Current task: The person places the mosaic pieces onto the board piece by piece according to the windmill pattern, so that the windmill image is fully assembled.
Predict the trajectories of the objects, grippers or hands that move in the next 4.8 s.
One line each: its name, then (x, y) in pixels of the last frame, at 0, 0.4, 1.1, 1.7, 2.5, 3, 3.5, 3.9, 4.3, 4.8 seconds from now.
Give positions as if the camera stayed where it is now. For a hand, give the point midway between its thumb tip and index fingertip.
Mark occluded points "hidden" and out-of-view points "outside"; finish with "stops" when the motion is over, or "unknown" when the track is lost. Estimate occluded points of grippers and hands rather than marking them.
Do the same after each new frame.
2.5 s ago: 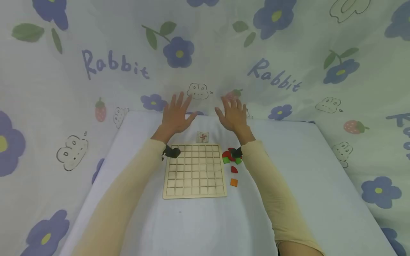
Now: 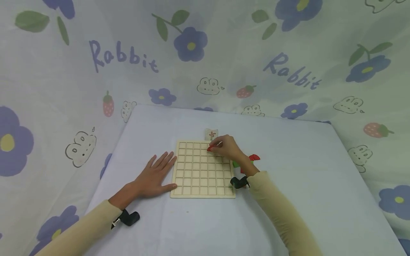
red quarter-circle mosaic piece: (235, 156) (235, 156) (235, 156) (235, 156) (235, 156) (235, 159) (231, 153) (216, 158) (206, 158) (203, 158)
right hand: (206, 149) (200, 151) (203, 151) (224, 154) (233, 158) (231, 159) (226, 156) (212, 157) (201, 157) (198, 158)

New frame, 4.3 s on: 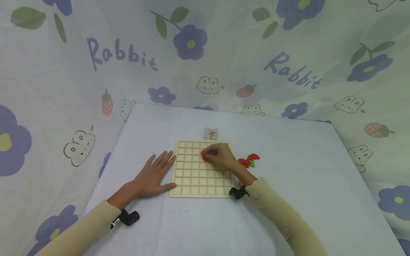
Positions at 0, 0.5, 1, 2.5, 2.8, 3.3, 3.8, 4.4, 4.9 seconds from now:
red quarter-circle mosaic piece: (242, 161) (242, 161) (242, 161) (242, 161) (242, 161) (243, 161) (239, 156) (218, 156) (211, 160)
right hand: (201, 156) (197, 158) (197, 158) (229, 160) (237, 161) (238, 162) (235, 157) (215, 156) (207, 160)

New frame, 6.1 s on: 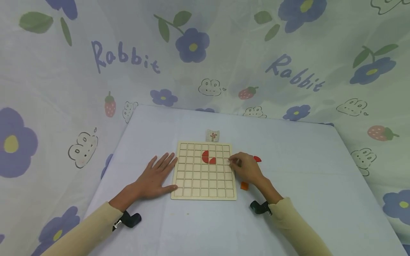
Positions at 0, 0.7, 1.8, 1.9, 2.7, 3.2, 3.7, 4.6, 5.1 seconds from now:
red quarter-circle mosaic piece: hidden (254, 159) (254, 163) (254, 163) (243, 158) (228, 158) (219, 161) stops
right hand: (226, 164) (247, 161) (251, 164) (251, 165) (240, 160) (226, 159) (217, 163) (222, 165) (232, 163)

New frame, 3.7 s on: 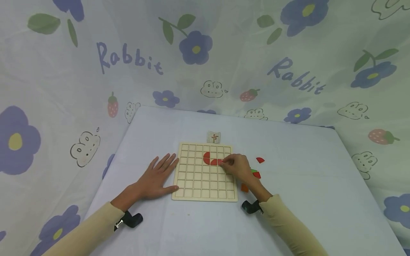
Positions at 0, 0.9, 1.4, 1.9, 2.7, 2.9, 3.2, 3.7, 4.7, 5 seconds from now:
red quarter-circle mosaic piece: (260, 160) (260, 160) (260, 160) (260, 160) (259, 159) (255, 157) (247, 157) (228, 160) (213, 168) (213, 168)
right hand: (219, 164) (223, 166) (233, 165) (249, 162) (255, 161) (250, 159) (241, 159) (223, 160) (209, 169) (208, 172)

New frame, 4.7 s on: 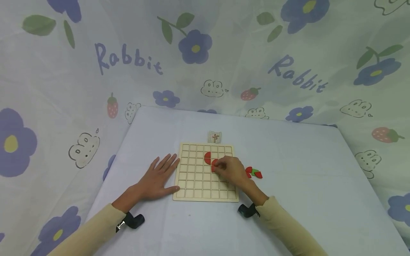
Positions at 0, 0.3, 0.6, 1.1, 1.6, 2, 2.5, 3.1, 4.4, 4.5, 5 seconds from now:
right hand: (210, 169) (209, 172) (209, 171) (209, 172) (210, 170) (211, 164) (209, 169) (215, 170) (247, 172) (247, 172) (245, 168)

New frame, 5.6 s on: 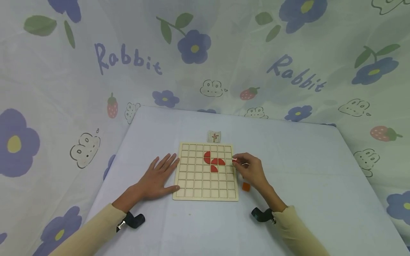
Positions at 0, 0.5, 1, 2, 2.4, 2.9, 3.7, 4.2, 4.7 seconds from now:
red quarter-circle mosaic piece: (235, 160) (222, 167) (215, 175) stops
red quarter-circle mosaic piece: (258, 174) (258, 174) (258, 174) (258, 174) (258, 174) (258, 174) (261, 171) (250, 163) (229, 163)
right hand: (230, 162) (218, 169) (210, 176) (213, 181) (226, 179) (247, 175) (254, 174) (244, 166) (222, 166)

